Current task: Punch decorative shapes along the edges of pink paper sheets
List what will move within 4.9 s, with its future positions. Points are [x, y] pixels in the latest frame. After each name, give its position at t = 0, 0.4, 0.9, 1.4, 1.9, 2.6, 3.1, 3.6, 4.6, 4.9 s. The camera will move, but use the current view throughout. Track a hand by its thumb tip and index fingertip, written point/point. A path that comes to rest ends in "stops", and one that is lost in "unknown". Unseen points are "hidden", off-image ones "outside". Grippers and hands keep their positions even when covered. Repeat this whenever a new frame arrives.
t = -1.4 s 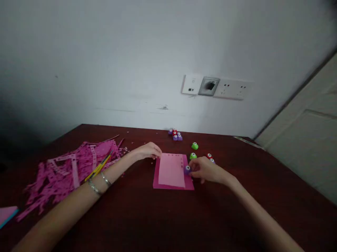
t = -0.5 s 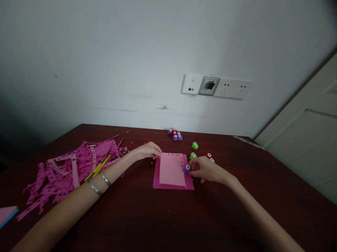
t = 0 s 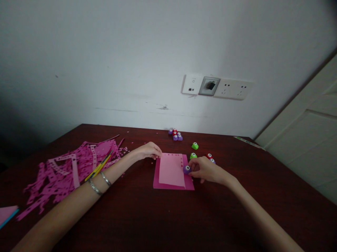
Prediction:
left hand: [162, 157]/[162, 156] [162, 157]/[163, 156] [164, 158]/[164, 159] [166, 161]/[162, 155] [166, 160]/[163, 159] [184, 161]/[175, 169] [190, 170]/[179, 174] [190, 171]/[179, 174] [172, 178]/[169, 168] [172, 179]/[169, 168]
right hand: [190, 174]/[189, 172] [189, 174]/[188, 172] [186, 175]/[186, 173] [186, 175]/[186, 173] [186, 170]/[187, 170] [181, 166]/[193, 181] [184, 170]/[191, 180] [181, 169]/[187, 181] [185, 176]/[183, 171] [188, 175]/[186, 171]

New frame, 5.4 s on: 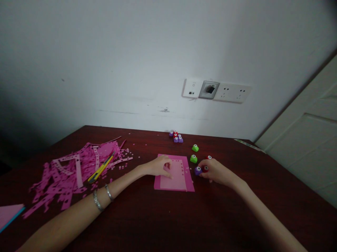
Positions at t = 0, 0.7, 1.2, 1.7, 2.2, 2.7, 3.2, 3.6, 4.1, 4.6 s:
purple craft punch: [176, 140] [176, 140] [176, 140] [176, 139] [177, 143] [181, 170] [183, 171] [186, 168] [191, 171] [193, 173]
left hand: [172, 179]/[170, 170] [172, 159]/[169, 160] [178, 141]/[174, 142] [178, 142]/[174, 141] [177, 146]/[177, 144] [178, 176]/[185, 168] [181, 178]/[187, 169] [182, 170]/[182, 155] [166, 163]/[163, 158] [165, 164]/[164, 159]
right hand: [201, 174]/[200, 174] [200, 167]/[199, 167] [199, 168]/[197, 171] [198, 168]/[197, 172] [197, 164]/[196, 168] [187, 170]/[184, 163] [188, 177]/[180, 163] [190, 173]/[187, 167] [194, 178]/[192, 174] [195, 179]/[194, 176]

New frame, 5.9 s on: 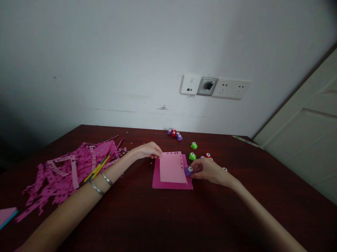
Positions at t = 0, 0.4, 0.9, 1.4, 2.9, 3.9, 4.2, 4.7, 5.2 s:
light pink paper sheet: [172, 167] [172, 167] [172, 167] [173, 168] [172, 174] stops
left hand: [162, 157]/[162, 157] [162, 157]/[162, 157] [162, 157]/[162, 157] [162, 158]/[162, 158] [171, 159]/[168, 163] [187, 167]/[179, 176] [191, 173]/[180, 178] [190, 173]/[179, 176] [180, 171]/[172, 167]
right hand: [192, 178]/[189, 173] [191, 177]/[189, 173] [190, 178]/[188, 173] [189, 178]/[187, 174] [184, 165]/[192, 179] [181, 170]/[191, 185] [181, 171]/[191, 184] [181, 169]/[193, 185] [182, 169]/[192, 179]

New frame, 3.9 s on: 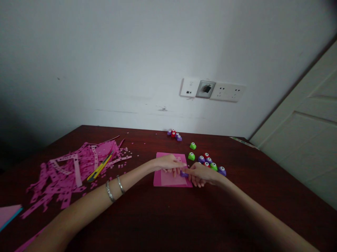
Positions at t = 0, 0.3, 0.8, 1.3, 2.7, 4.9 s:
left hand: [187, 166]/[180, 174] [191, 171]/[180, 176] [189, 171]/[179, 175] [180, 169]/[172, 166] [170, 176]/[167, 169] [168, 133]/[166, 134]

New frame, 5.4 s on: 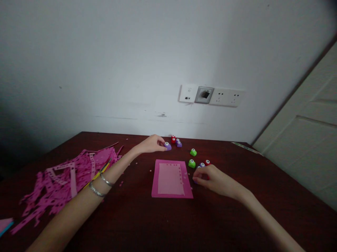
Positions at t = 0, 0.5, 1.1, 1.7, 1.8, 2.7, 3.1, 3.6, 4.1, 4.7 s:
purple craft punch: [167, 146] [174, 169] [181, 181] [190, 185] [189, 185] [189, 183] [190, 182] [188, 184] stops
left hand: [167, 150]/[166, 150] [172, 174]/[174, 171] [178, 187]/[183, 184] [164, 164]/[163, 164] stops
right hand: [195, 179]/[195, 183] [193, 174]/[189, 174] [186, 186]/[185, 182] [192, 189]/[193, 188] [191, 189]/[192, 188] [191, 188]/[189, 183] [192, 187]/[190, 183] [190, 189]/[188, 184] stops

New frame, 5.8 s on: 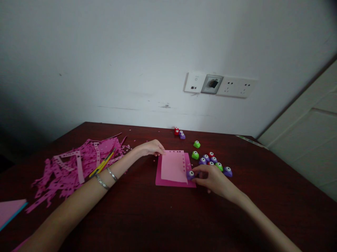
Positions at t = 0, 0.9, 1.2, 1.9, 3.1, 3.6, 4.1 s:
light pink paper sheet: [174, 166] [176, 168] [176, 171] [176, 171] [175, 174] stops
left hand: [165, 155]/[166, 155] [168, 157]/[167, 157] [168, 159]/[166, 159] [168, 160]/[165, 153] [193, 170]/[181, 179] [195, 176]/[183, 181] [187, 167]/[183, 169]
right hand: [193, 180]/[190, 175] [190, 180]/[188, 176] [191, 180]/[187, 175] [191, 183]/[189, 176] [185, 172]/[197, 188] [185, 173]/[198, 189] [186, 172]/[197, 183]

